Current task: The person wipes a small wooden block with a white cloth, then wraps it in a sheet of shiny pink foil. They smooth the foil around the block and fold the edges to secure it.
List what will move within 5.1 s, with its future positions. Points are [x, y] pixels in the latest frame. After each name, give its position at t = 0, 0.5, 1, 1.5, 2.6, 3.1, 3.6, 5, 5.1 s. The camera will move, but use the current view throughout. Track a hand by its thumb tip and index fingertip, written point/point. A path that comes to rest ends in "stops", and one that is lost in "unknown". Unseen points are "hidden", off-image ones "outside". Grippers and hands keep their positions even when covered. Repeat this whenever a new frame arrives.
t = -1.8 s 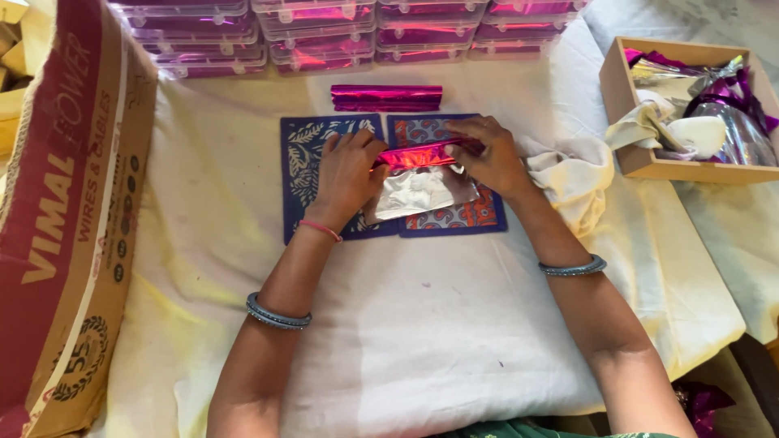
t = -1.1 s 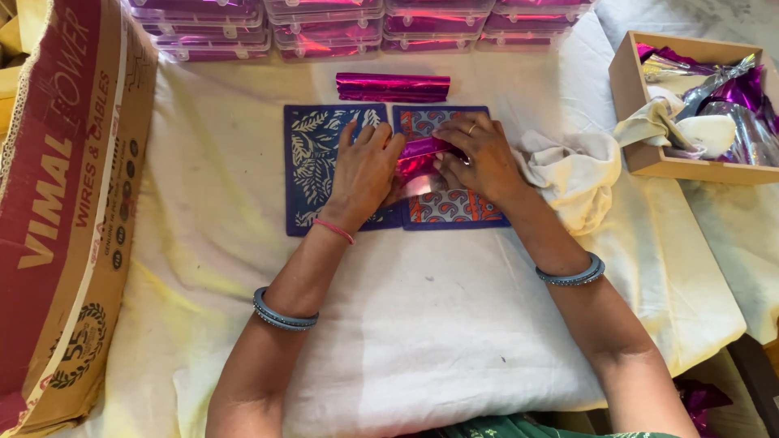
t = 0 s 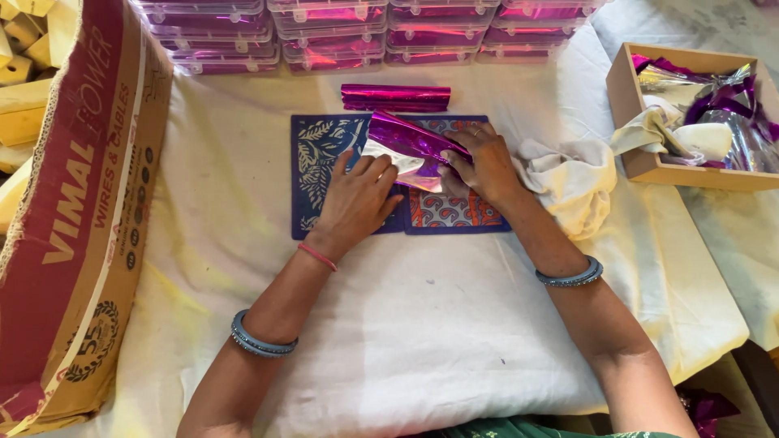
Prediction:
shiny pink foil sheet with silver back: [411, 150] [410, 153] [408, 158] [410, 163] [412, 170] [414, 170] [416, 179] [411, 172] [411, 171]
left hand: [395, 193]/[394, 169] [390, 189]/[393, 187] [393, 197]/[396, 195] [396, 199]/[403, 193] [396, 201]/[401, 196] [393, 201]/[403, 194] [391, 201]/[398, 196] [388, 184]/[391, 147] [387, 183]/[390, 150]
right hand: [447, 156]/[448, 134] [445, 159]/[445, 136] [445, 165]/[442, 140] [445, 163]/[441, 142] [443, 173]/[442, 156] [444, 171]/[436, 151] [443, 184]/[442, 163] [437, 180]/[441, 162] [437, 182]/[440, 162]

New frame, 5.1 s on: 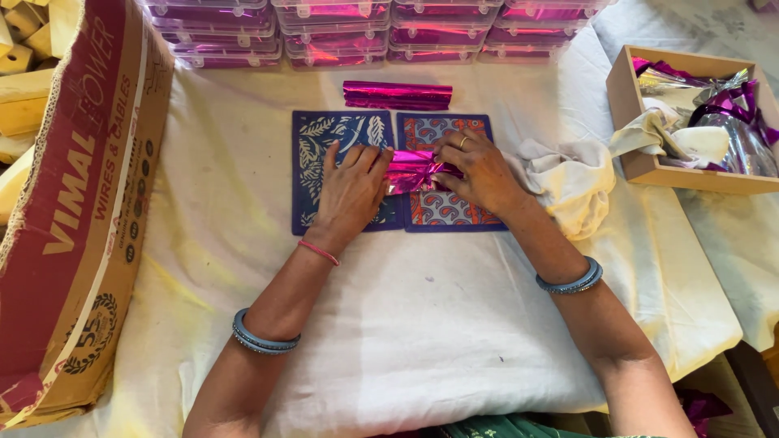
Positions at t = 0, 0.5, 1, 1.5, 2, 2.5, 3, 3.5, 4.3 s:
left hand: [387, 182]/[391, 149] [388, 181]/[391, 150] [387, 181]/[391, 151] [387, 182]/[392, 154] [387, 183]/[393, 160] [389, 188]/[394, 168] stops
right hand: [437, 181]/[441, 162] [437, 182]/[441, 161] [438, 183]/[441, 162] [432, 179]/[431, 154] [432, 181]/[428, 152] [432, 187]/[433, 161] stops

